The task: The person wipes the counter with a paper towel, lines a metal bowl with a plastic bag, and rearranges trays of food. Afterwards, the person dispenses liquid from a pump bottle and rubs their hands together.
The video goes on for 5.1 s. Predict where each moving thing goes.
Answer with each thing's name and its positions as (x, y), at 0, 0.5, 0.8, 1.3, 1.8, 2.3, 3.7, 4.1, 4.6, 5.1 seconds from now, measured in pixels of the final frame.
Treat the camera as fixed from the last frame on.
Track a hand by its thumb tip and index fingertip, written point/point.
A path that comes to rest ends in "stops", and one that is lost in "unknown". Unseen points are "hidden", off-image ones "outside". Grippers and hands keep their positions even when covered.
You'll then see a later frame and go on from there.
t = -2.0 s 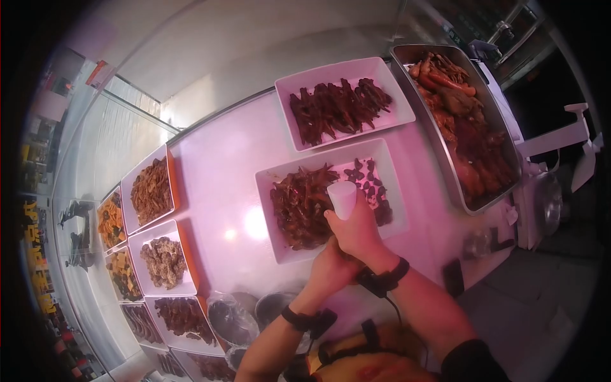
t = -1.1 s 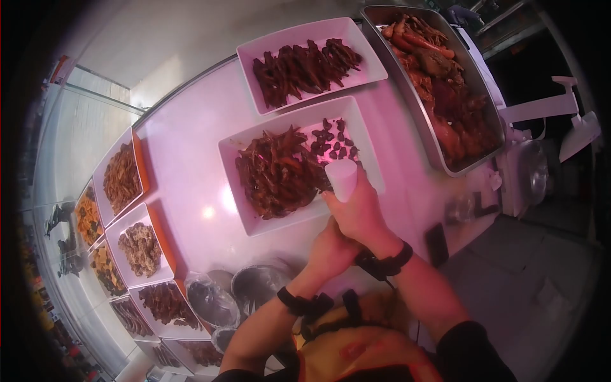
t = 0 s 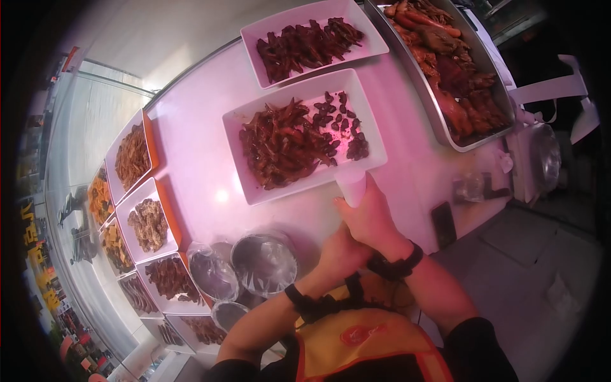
white pump bottle: (352, 190) (331, 188) (311, 203) (292, 214) (320, 205) (305, 191) (267, 178) (277, 182) (279, 189) (275, 198)
left hand: (377, 242)/(365, 223) (360, 238)/(351, 222) (346, 245)/(342, 232) (330, 252)/(328, 237) (349, 250)/(347, 239) (338, 237)/(334, 224) (304, 217)/(305, 205) (315, 224)/(313, 207) (315, 227)/(315, 213) (313, 230)/(313, 219)
right hand: (340, 199)/(350, 174) (317, 202)/(330, 175) (296, 219)/(306, 192) (281, 227)/(286, 198) (308, 218)/(319, 194) (291, 205)/(302, 177) (257, 192)/(266, 168) (265, 194)/(275, 169) (267, 201)/(275, 173) (267, 212)/(270, 184)

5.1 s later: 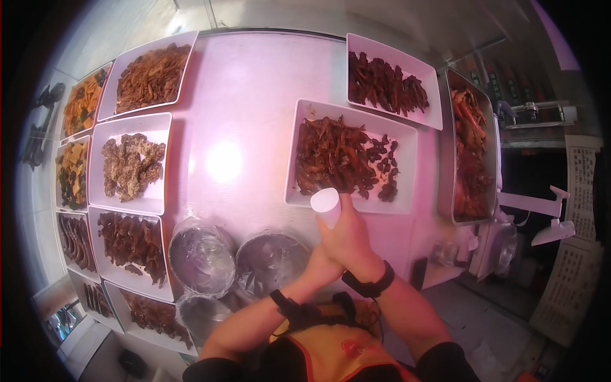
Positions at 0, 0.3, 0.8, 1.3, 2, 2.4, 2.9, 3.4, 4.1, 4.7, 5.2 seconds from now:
white pump bottle: (327, 209) (333, 215) (353, 228) (384, 225) (395, 230) (393, 220) (395, 203) (402, 202) (399, 191) (413, 185) (417, 194)
left hand: (352, 251)/(349, 240) (355, 258)/(351, 249) (366, 271)/(363, 258) (381, 271)/(374, 257) (391, 272)/(387, 258) (392, 264)/(388, 254) (394, 244)/(394, 234) (400, 247)/(395, 235) (399, 236)/(395, 225) (413, 233)/(403, 216) (414, 239)/(407, 226)
right hand: (319, 220)/(334, 195) (325, 224)/(340, 200) (352, 233)/(366, 216) (384, 229)/(394, 217) (397, 231)/(404, 222) (396, 223)/(402, 213) (398, 212)/(405, 203) (403, 203)/(412, 194) (399, 194)/(410, 185) (409, 187)/(421, 179) (411, 195)/(424, 188)

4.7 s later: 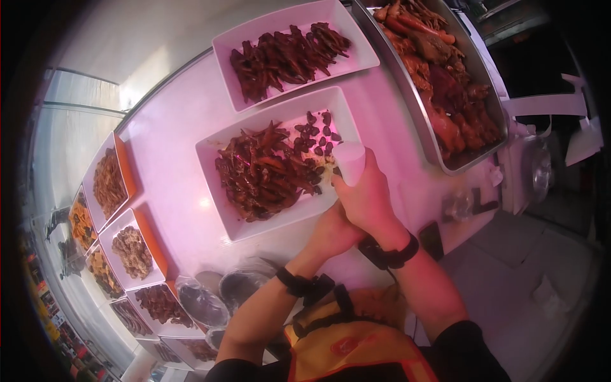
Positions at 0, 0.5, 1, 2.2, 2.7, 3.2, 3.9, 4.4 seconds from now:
white pump bottle: (350, 165) (362, 173) (372, 197) (370, 218) (373, 215) (351, 216) (314, 208) (300, 205)
left hand: (373, 224)/(362, 202) (378, 231)/(371, 213) (383, 251)/(378, 235) (382, 277)/(381, 256) (383, 274)/(381, 259) (369, 275)/(368, 262) (346, 259)/(334, 239) (332, 257)/(325, 242)
right hand: (336, 176)/(355, 154) (346, 183)/(366, 162) (355, 208)/(373, 183) (356, 228)/(375, 207) (357, 224)/(376, 205) (337, 228)/(352, 204) (297, 225)/(309, 196) (286, 220)/(298, 185)

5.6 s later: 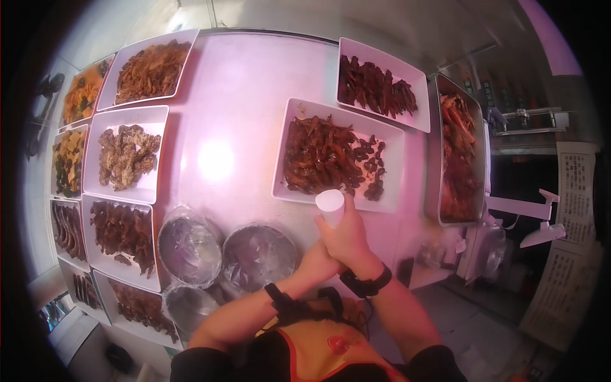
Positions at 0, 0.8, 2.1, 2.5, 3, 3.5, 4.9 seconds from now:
white pump bottle: (331, 210) (357, 220) outside outside outside (148, 380) hidden
white tray of braised chicken feet and small pieces: (337, 157) (337, 157) (337, 157) (337, 157) (337, 157) (337, 157) (264, 147)
left hand: (353, 254)/(347, 243) (367, 267)/(361, 252) outside/(261, 378) (160, 363)/(157, 362) (156, 321)/(153, 318) (143, 367)/(140, 363) (218, 122)/(202, 117)
right hand: (319, 217)/(335, 194) (342, 224)/(359, 207) (364, 339)/(347, 325) (333, 350)/(323, 329) outside unknown

